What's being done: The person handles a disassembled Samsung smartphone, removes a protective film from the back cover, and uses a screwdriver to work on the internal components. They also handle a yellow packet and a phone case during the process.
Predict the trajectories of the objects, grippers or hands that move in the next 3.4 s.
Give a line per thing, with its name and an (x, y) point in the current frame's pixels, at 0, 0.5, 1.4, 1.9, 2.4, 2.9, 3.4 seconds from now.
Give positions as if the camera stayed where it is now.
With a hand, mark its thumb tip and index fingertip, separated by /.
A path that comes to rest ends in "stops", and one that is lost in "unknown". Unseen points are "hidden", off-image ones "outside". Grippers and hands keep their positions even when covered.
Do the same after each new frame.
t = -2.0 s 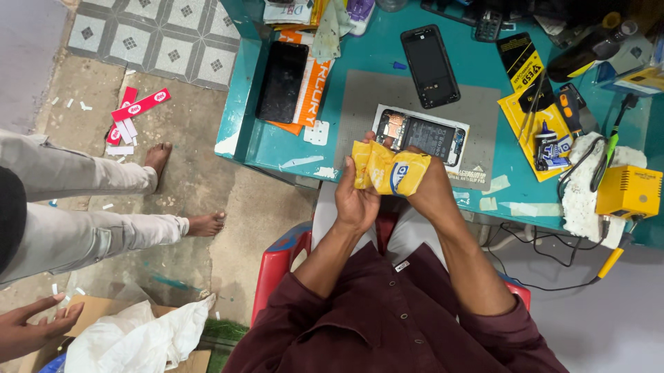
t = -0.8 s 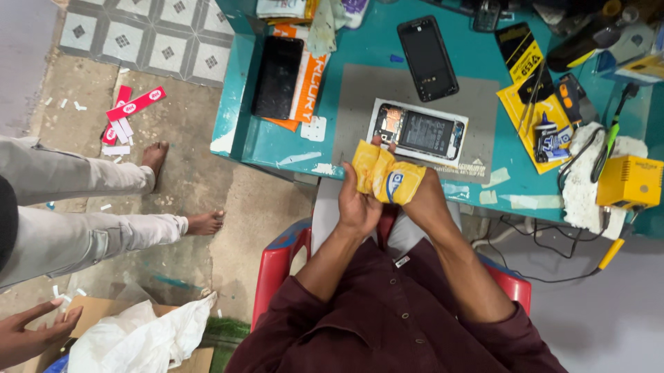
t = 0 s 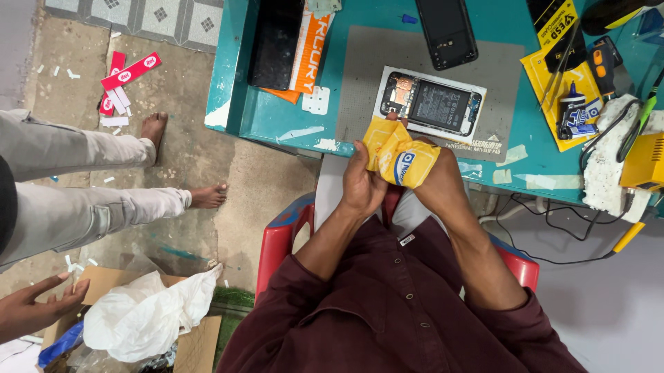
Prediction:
yellow Meetou packet: (399, 154) (401, 163) (397, 192) (410, 193) (389, 163) (374, 151) (385, 162)
small black plastic phone part: hidden hidden hidden hidden (449, 170) (500, 110) (487, 109)
left hand: (354, 140)/(390, 117) (356, 146)/(394, 120) (358, 170)/(377, 168) (361, 167)/(379, 169) (336, 152)/(352, 145) (321, 145)/(337, 134) (337, 139)/(354, 132)
right hand: (397, 164)/(400, 156) (400, 169)/(405, 163) (393, 190)/(405, 165) (406, 198)/(425, 159) (459, 175)/(461, 165) (512, 126)/(510, 120) (459, 146)/(481, 117)

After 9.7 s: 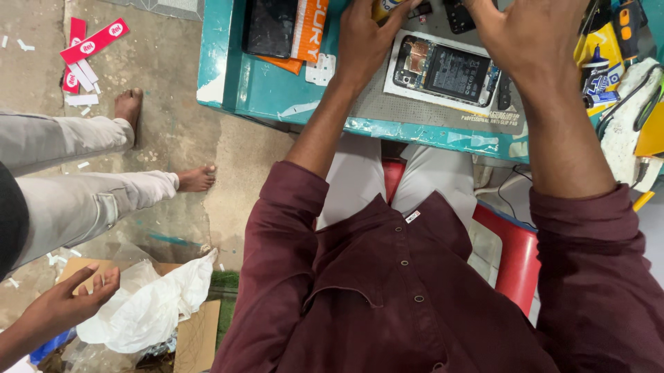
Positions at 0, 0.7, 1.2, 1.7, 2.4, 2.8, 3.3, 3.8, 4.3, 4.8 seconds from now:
yellow Meetou packet: (386, 7) (385, 19) (384, 29) (441, 43) (320, 52) (248, 36) (267, 41) stops
small black plastic phone part: (504, 91) (504, 91) (504, 91) (504, 91) (504, 91) (504, 91) (504, 91) (529, 77) (539, 96) (519, 109)

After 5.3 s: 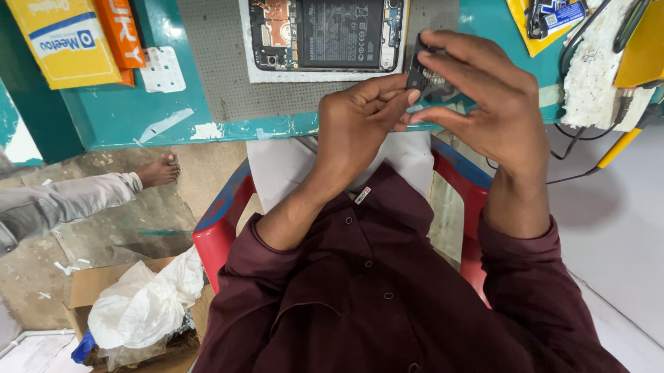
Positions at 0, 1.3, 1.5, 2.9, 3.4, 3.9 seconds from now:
small black plastic phone part: (419, 66) (386, 33) (386, 31) (390, 22) stops
left hand: (411, 96)/(408, 77) (353, 79)/(367, 61) (361, 84)/(385, 65) (374, 111)/(391, 74) (380, 104)/(399, 67) (370, 104)/(381, 60)
right hand: (413, 122)/(425, 54) (400, 77)/(401, 36) (402, 74)/(403, 38) (401, 67)/(408, 41) (406, 75)/(408, 45) (407, 74)/(411, 45)

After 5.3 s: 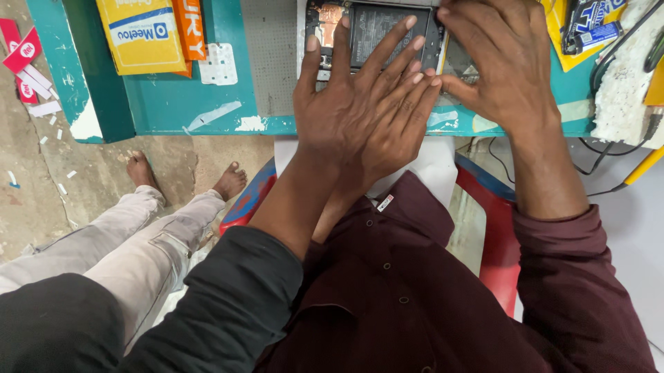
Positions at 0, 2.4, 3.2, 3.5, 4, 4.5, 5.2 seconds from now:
black and orange screwdriver: hidden hidden (613, 65) (592, 73) (565, 73) (550, 102) (524, 114)
left hand: (423, 100)/(433, 71) outside unknown

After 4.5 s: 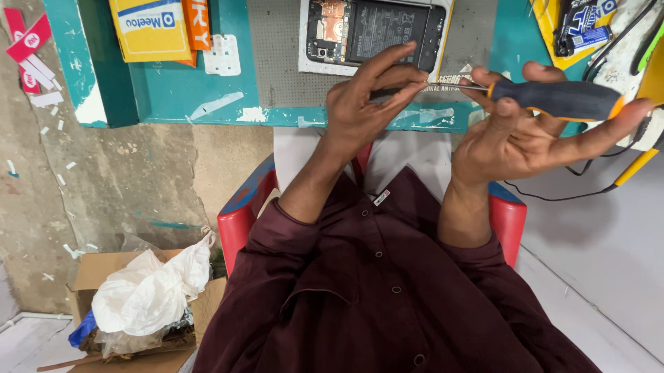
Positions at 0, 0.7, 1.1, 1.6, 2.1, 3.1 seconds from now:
black and orange screwdriver: (529, 95) (505, 107) (498, 106) (505, 53) (503, 21) (504, 7)
left hand: (422, 86)/(407, 42) (422, 87)/(404, 43) (423, 85)/(407, 43) (423, 53)/(426, 8) (396, 43)/outside (409, 28)/outside
right hand: (511, 91)/(652, 114) (483, 102)/(593, 128) (473, 101)/(574, 129) (473, 52)/(579, 54) (473, 27)/(568, 11) (477, 10)/outside

